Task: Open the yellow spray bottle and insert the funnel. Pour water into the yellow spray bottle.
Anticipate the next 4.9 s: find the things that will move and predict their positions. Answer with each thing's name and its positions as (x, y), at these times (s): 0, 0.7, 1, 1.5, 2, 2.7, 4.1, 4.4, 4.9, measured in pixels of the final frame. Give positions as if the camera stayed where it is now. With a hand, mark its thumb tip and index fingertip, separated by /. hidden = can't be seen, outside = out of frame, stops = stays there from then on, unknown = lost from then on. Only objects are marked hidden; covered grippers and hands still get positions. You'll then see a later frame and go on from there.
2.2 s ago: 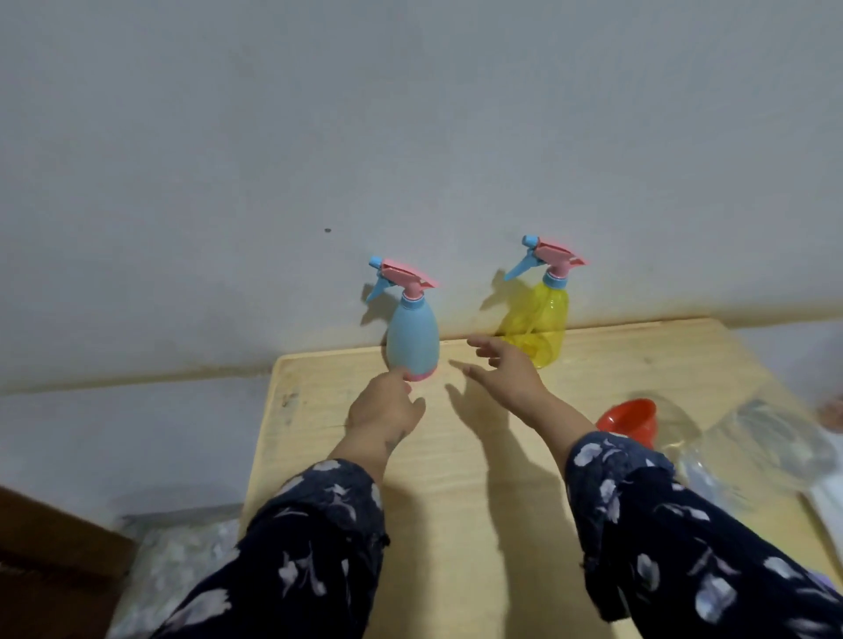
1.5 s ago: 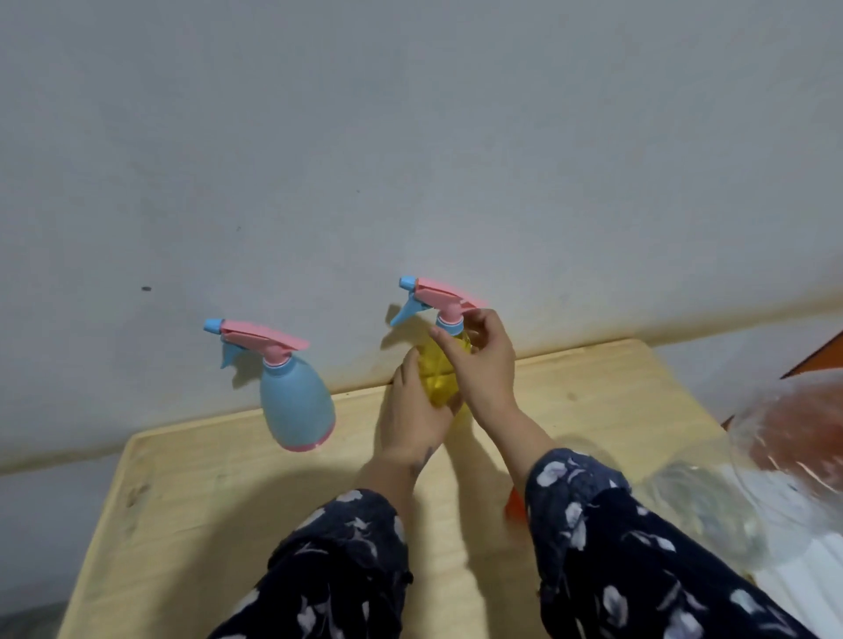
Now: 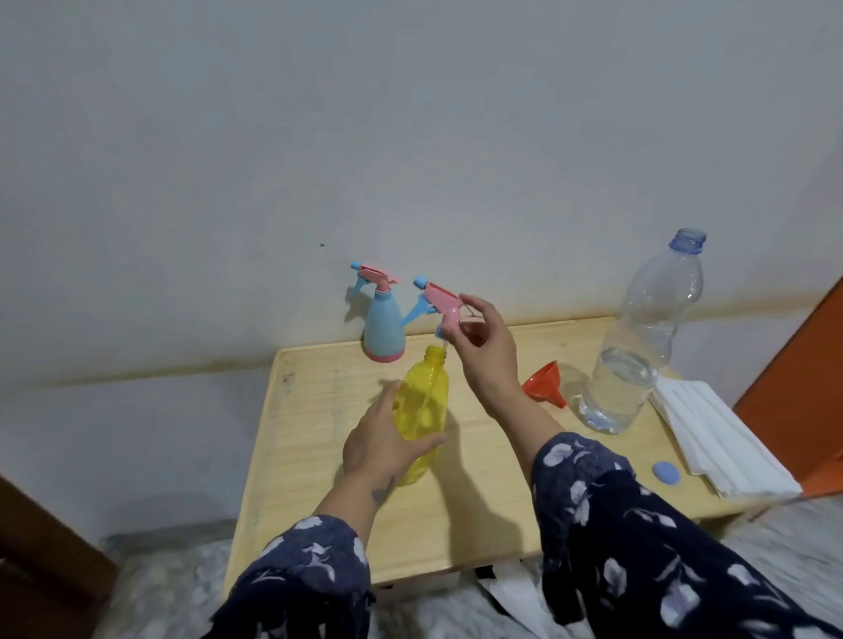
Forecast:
yellow spray bottle body: (420, 411) (395, 355) (419, 328) (434, 339) (437, 372) (438, 379) (447, 390) (450, 388) (444, 393)
pink and blue spray nozzle with tube: (443, 302) (493, 303) (491, 390) (492, 403) stops
red funnel: (545, 385) (545, 385) (545, 385) (545, 385) (516, 340) (443, 316) (434, 333) stops
clear plastic water bottle: (644, 336) (644, 336) (644, 336) (644, 336) (644, 336) (644, 336) (606, 322) (566, 335) (575, 349)
left hand: (448, 432)/(399, 378) (419, 379)/(375, 337) (440, 349)/(394, 313) (456, 354)/(409, 322) (460, 388)/(414, 356) (465, 397)/(414, 360) (469, 414)/(414, 361) (460, 383)/(424, 356) (449, 383)/(419, 365)
right hand: (443, 324)/(457, 297) (499, 316)/(505, 292) (497, 398)/(499, 379) (529, 364)/(549, 336) (499, 343)/(536, 322) (428, 336)/(463, 299) (587, 328)/(641, 271) (557, 342)/(570, 272) (558, 354)/(533, 286)

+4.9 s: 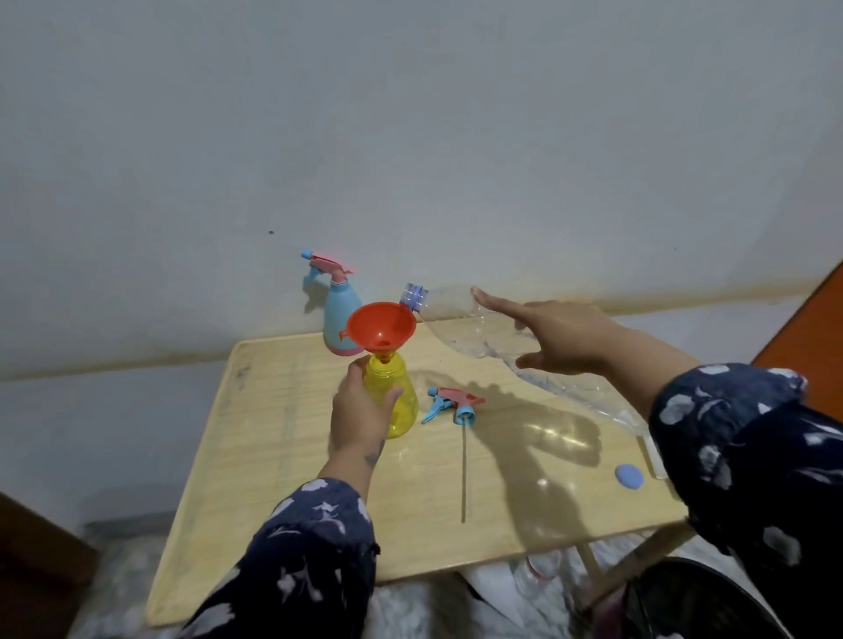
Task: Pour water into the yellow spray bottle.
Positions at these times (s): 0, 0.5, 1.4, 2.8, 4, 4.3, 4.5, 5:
clear plastic water bottle: (527, 349) (539, 337) (550, 325) (554, 319) (605, 312) (604, 320) (602, 325) (586, 304)
right hand: (510, 355)/(478, 282) (523, 342)/(471, 280) (528, 325)/(471, 272) (534, 321)/(473, 264) (570, 325)/(659, 273) (562, 341)/(656, 278) (560, 353)/(656, 291) (393, 374)/(443, 318)

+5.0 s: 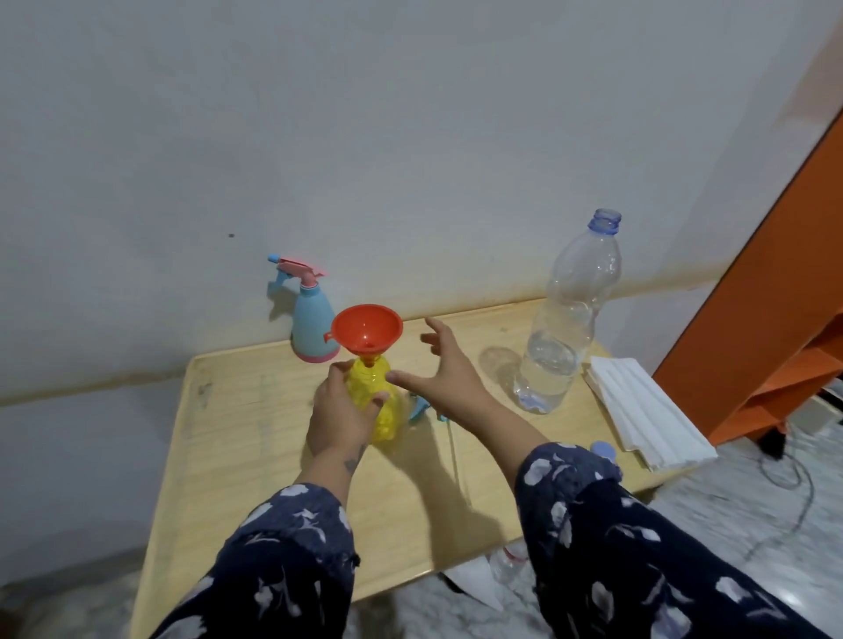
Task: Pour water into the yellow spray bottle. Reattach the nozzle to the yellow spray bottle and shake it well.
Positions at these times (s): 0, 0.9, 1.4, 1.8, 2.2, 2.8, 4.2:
yellow spray bottle body: (373, 397) (374, 391) (373, 390) (376, 389) (360, 393) (322, 422) (402, 369)
pink and blue spray nozzle with tube: (424, 403) (424, 403) (424, 403) (434, 397) (421, 351) (381, 160) (409, 202)
red funnel: (366, 331) (454, 347) (467, 365) stops
left hand: (384, 389)/(353, 367) (389, 392)/(354, 361) (390, 398)/(350, 361) (400, 398)/(353, 355) (381, 389)/(335, 342) (353, 418)/(314, 353) (437, 344)/(391, 274)
right hand: (385, 376)/(427, 316) (435, 345)/(469, 327) (449, 368)/(493, 332) (438, 397)/(449, 380) (422, 359)/(431, 346) (372, 176)/(399, 162) (414, 253)/(421, 205)

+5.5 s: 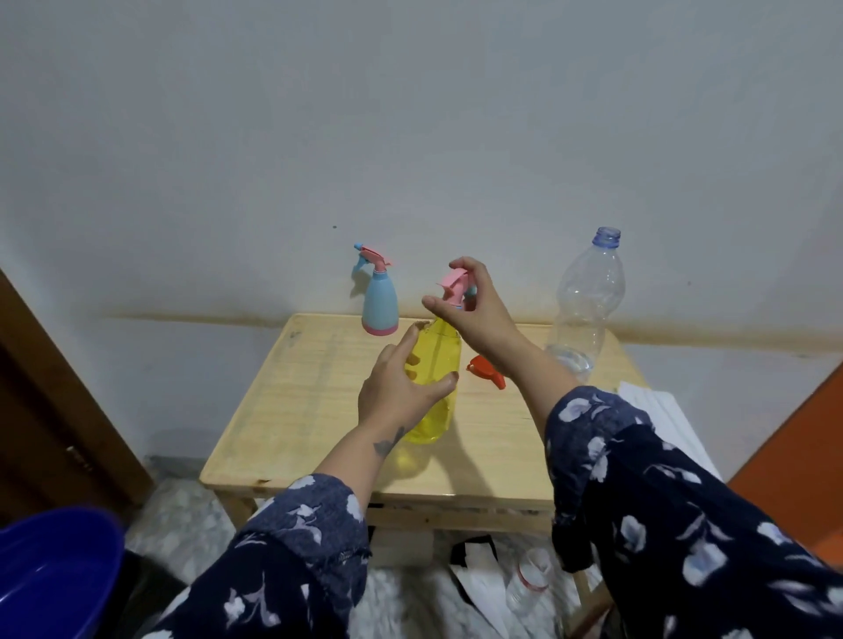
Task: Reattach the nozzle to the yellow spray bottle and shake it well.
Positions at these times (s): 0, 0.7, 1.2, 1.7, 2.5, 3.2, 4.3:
yellow spray bottle body: (431, 379) (423, 382) (450, 408) (536, 566) (467, 570) (430, 404) (431, 299)
pink and blue spray nozzle with tube: (457, 283) (437, 297) (469, 315) (511, 445) (421, 448) (432, 298) (432, 252)
left hand: (455, 370)/(419, 318) (442, 375)/(406, 330) (471, 397)/(436, 346) (386, 456)/(386, 444) (338, 472)/(337, 457) (447, 420)/(413, 382) (433, 321)/(421, 299)
right hand: (428, 302)/(447, 268) (423, 323)/(427, 278) (454, 315)/(480, 282) (492, 435)/(491, 427) (402, 432)/(401, 432) (414, 291)/(419, 270) (427, 301)/(441, 280)

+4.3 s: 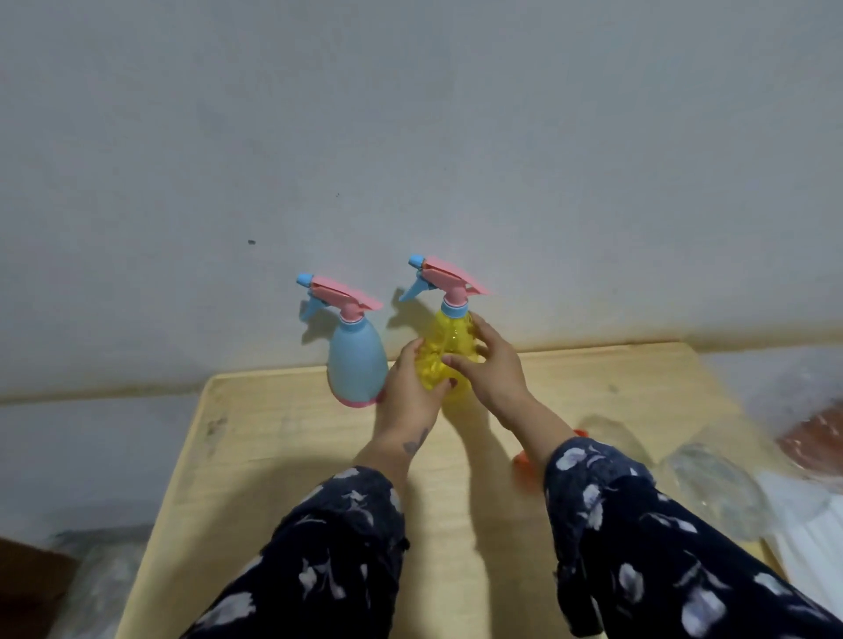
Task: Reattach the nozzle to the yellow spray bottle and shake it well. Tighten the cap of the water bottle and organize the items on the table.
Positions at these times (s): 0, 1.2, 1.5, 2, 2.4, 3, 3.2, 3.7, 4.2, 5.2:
red funnel: (529, 468) (529, 468) (529, 468) (529, 468) (529, 468) (529, 468) (529, 468) (529, 468) (580, 484) (606, 381)
clear plastic water bottle: (777, 455) (777, 455) (792, 440) (770, 449) (796, 459) (781, 455) (776, 453) (819, 474) (767, 438) (770, 302)
left hand: (450, 379)/(425, 340) (741, 505)/(658, 413) outside/(723, 388) (815, 497)/(731, 403) (820, 495)/(750, 386) (816, 493)/(737, 380) (807, 490)/(737, 380) (800, 532)/(723, 389) (581, 484)/(614, 460) (635, 389)/(593, 354)
right hand: (443, 359)/(459, 315) (720, 615)/(691, 565) outside/(729, 616) outside outside outside outside outside (695, 508)/(829, 435) (711, 354)/(799, 305)

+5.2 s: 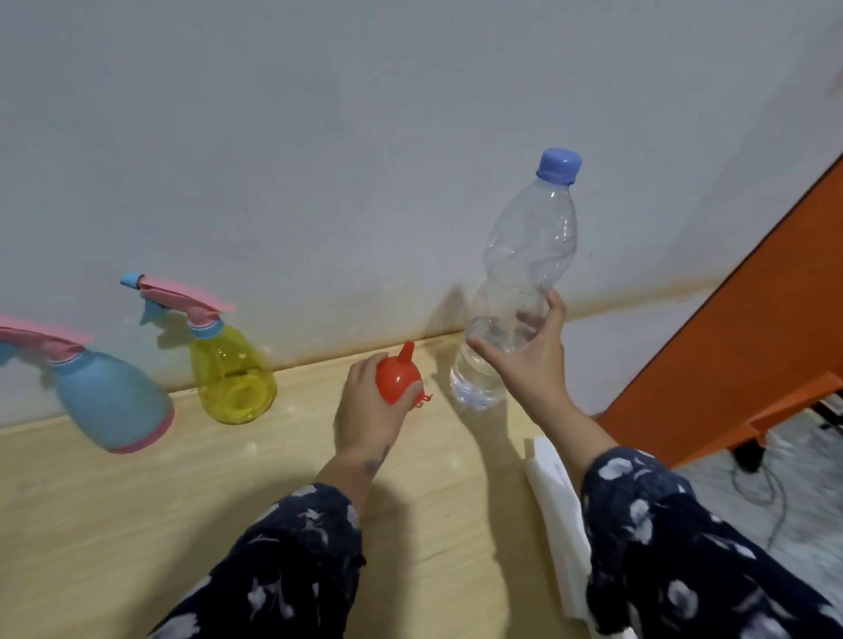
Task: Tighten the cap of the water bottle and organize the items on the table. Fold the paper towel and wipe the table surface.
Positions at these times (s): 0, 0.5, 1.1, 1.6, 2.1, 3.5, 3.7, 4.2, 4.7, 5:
red funnel: (399, 377) (428, 354) stops
clear plastic water bottle: (516, 283) (497, 242) (492, 251) stops
blue bottle cap: (558, 166) (530, 147) stops
white paper towel: (564, 527) (564, 527) (564, 527) (564, 527) (564, 527) (580, 510) (586, 518) (613, 510) (625, 521) (582, 488)
left hand: (423, 381)/(388, 351) (438, 358)/(411, 335) (436, 385)/(411, 354) (547, 516)/(550, 481) (567, 557)/(558, 509) (580, 491)/(557, 459) (578, 497)/(562, 466) (605, 544)/(599, 486) (610, 512)/(593, 481) (557, 439)/(552, 429)
right hand: (466, 340)/(535, 283) (469, 307)/(517, 249) (499, 364)/(518, 327) (646, 548)/(635, 517) (641, 589)/(607, 536) (636, 541)/(618, 534) (607, 530)/(603, 495) (686, 542)/(656, 481) (683, 536)/(662, 481) (633, 509)/(615, 455)

